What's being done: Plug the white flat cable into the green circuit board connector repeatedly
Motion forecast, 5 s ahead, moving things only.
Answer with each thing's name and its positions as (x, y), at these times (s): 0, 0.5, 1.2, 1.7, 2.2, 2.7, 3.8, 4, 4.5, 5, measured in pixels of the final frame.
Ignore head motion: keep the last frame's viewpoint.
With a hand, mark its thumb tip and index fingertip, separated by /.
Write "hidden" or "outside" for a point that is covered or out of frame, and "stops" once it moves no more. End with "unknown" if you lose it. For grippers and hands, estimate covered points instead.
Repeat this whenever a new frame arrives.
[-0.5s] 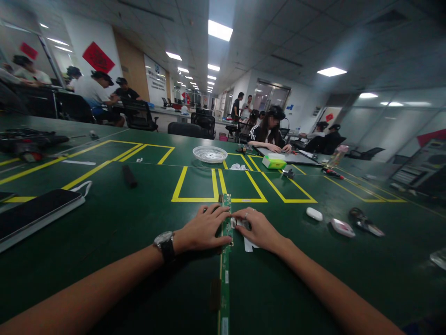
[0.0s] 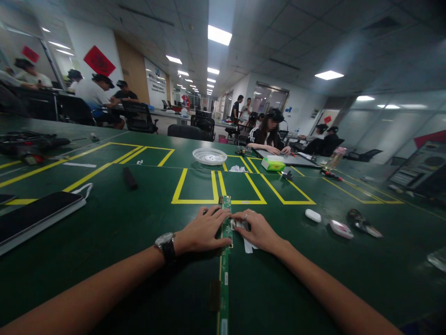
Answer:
long green circuit board: (225, 261) (226, 255) (247, 210) (242, 210) (230, 248) (230, 256) (231, 259) (228, 259) (228, 255) (229, 251)
white flat ribbon cable: (249, 245) (252, 246) (274, 230) (274, 230) (274, 230) (275, 234) (251, 244) (251, 243) (253, 244) (271, 228)
left hand: (232, 243)/(235, 215) (222, 213)/(224, 196) (222, 212)/(222, 196) (221, 210)/(224, 198) (226, 227)/(229, 220) (228, 231)/(232, 218) (230, 234)/(233, 218) (231, 235)/(235, 219) (231, 235)/(235, 220) (225, 216)/(230, 206)
right hand: (236, 228)/(230, 218) (237, 226)/(227, 222) (263, 207)/(261, 202) (258, 209)/(252, 204) (245, 229)/(231, 226) (264, 214)/(260, 205) (240, 227)/(234, 220) (240, 227)/(234, 211) (240, 228)/(234, 214) (239, 230)/(227, 223)

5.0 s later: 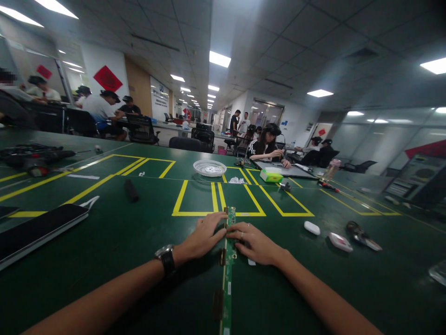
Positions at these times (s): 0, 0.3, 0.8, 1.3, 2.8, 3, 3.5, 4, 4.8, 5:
long green circuit board: (229, 265) (238, 228) (242, 225) (240, 227) (234, 276) (234, 276) (232, 276) (231, 272) (240, 232) (240, 232)
white flat ribbon cable: (252, 262) (252, 262) (252, 262) (252, 262) (258, 265) (258, 265) (256, 262) (267, 240) stops
left hand: (225, 229)/(229, 218) (219, 219)/(222, 212) (222, 223)/(224, 216) (223, 224)/(225, 217) (231, 255)/(235, 231) (231, 255)/(235, 231) (231, 255)/(236, 230) (228, 236)/(231, 216) (223, 225)/(225, 213) (223, 225)/(225, 213)
right hand: (238, 244)/(226, 236) (257, 220)/(253, 217) (258, 220)/(256, 213) (256, 222)/(250, 218) (242, 246)/(234, 237) (241, 246)/(233, 235) (240, 246)/(231, 232) (237, 252)/(224, 239) (257, 220)/(255, 213) (258, 218)/(254, 213)

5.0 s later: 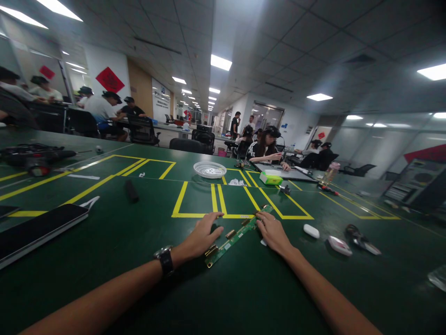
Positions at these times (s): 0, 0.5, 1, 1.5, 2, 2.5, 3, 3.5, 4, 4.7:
long green circuit board: (239, 234) (224, 271) (224, 278) (225, 280) (228, 281) (224, 281) (224, 280) (223, 276) (228, 240) (243, 219)
white flat ribbon cable: (264, 243) (264, 243) (264, 243) (275, 252) (254, 274) (254, 271) (254, 271) (254, 271) (271, 246) (271, 246)
left hand: (223, 227)/(225, 215) (223, 237)/(228, 227) (226, 242)/(231, 234) (227, 247)/(230, 230) (228, 247)/(229, 229) (228, 248)/(230, 232) (229, 249)/(231, 234) (230, 248)/(232, 233) (218, 225)/(222, 213) (221, 227)/(225, 217)
right hand: (257, 221)/(254, 215) (236, 260)/(223, 253) (303, 314)/(278, 306) (261, 231)/(257, 229) (238, 252)/(236, 249) (237, 253)/(232, 246) (236, 252)/(233, 244) (236, 253)/(231, 244) (254, 225)/(248, 222) (265, 218)/(262, 215)

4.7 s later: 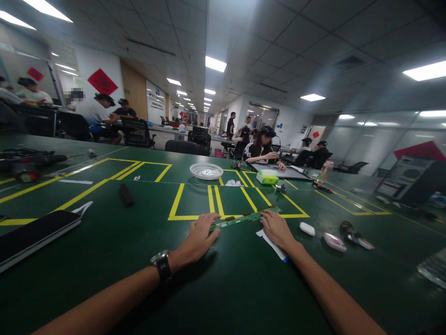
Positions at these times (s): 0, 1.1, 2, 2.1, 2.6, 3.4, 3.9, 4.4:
long green circuit board: (240, 220) (223, 273) (223, 276) (222, 276) (220, 276) (221, 271) (221, 268) (220, 274)
white flat ribbon cable: (272, 244) (266, 248) (251, 269) (248, 267) (246, 265) stops
left hand: (218, 228)/(222, 218) (227, 249)/(227, 232) (227, 251)/(227, 233) (228, 252)/(228, 234) (227, 255)/(231, 229) stops
right hand: (262, 218)/(260, 215) (259, 231)/(256, 227) (234, 246)/(229, 242) (233, 247)/(228, 245) (233, 248)/(226, 237) (232, 248)/(230, 244) (234, 247)/(232, 241) (233, 247)/(230, 240)

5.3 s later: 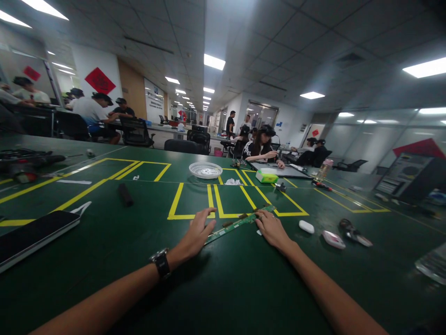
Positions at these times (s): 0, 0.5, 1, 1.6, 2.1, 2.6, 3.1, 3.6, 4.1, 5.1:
long green circuit board: (237, 224) (238, 224) (224, 271) (225, 280) (226, 280) (224, 281) (225, 278) (225, 269) (238, 225) (241, 224)
white flat ribbon cable: (260, 233) (260, 233) (260, 233) (261, 255) (253, 267) (250, 266) (248, 266) (264, 237) stops
left hand: (214, 220)/(217, 211) (217, 222)/(220, 213) (224, 248)/(230, 233) (227, 253)/(227, 233) (227, 252)/(228, 231) (228, 255)/(233, 231) (228, 254)/(234, 230) (226, 239)/(227, 217) (218, 225)/(220, 214) (220, 232)/(223, 219)
right hand: (258, 219)/(255, 215) (258, 219)/(253, 214) (235, 259)/(224, 260) (248, 236)/(248, 232) (239, 250)/(237, 242) (236, 251)/(232, 245) (234, 251)/(232, 245) (235, 253)/(222, 248) (257, 219)/(255, 216) (254, 221)/(253, 214)

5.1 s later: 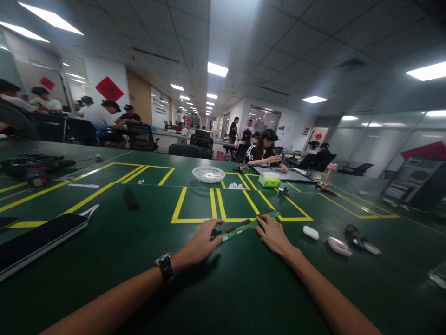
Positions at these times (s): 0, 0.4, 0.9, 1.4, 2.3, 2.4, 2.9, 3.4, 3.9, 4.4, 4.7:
long green circuit board: (244, 228) (243, 228) (242, 229) (231, 276) (231, 280) (231, 281) (229, 282) (229, 276) (241, 228) stops
white flat ribbon cable: (266, 241) (266, 241) (266, 241) (266, 241) (259, 272) (259, 273) (256, 270) (263, 240) stops
left hand: (223, 236)/(225, 223) (224, 238)/(226, 226) (224, 238)/(226, 226) (226, 249)/(232, 236) (227, 249)/(230, 237) (227, 249)/(231, 239) (227, 250)/(234, 243) (224, 238)/(231, 227) (220, 229)/(225, 222) stops
right hand: (257, 226)/(256, 218) (256, 226)/(255, 217) (257, 227)/(255, 219) (242, 249)/(227, 244) (241, 251)/(239, 249) (240, 251)/(239, 249) (239, 252)/(235, 245) (240, 255)/(227, 248) (261, 222)/(259, 220) (261, 225)/(258, 220) (260, 223)/(254, 222)

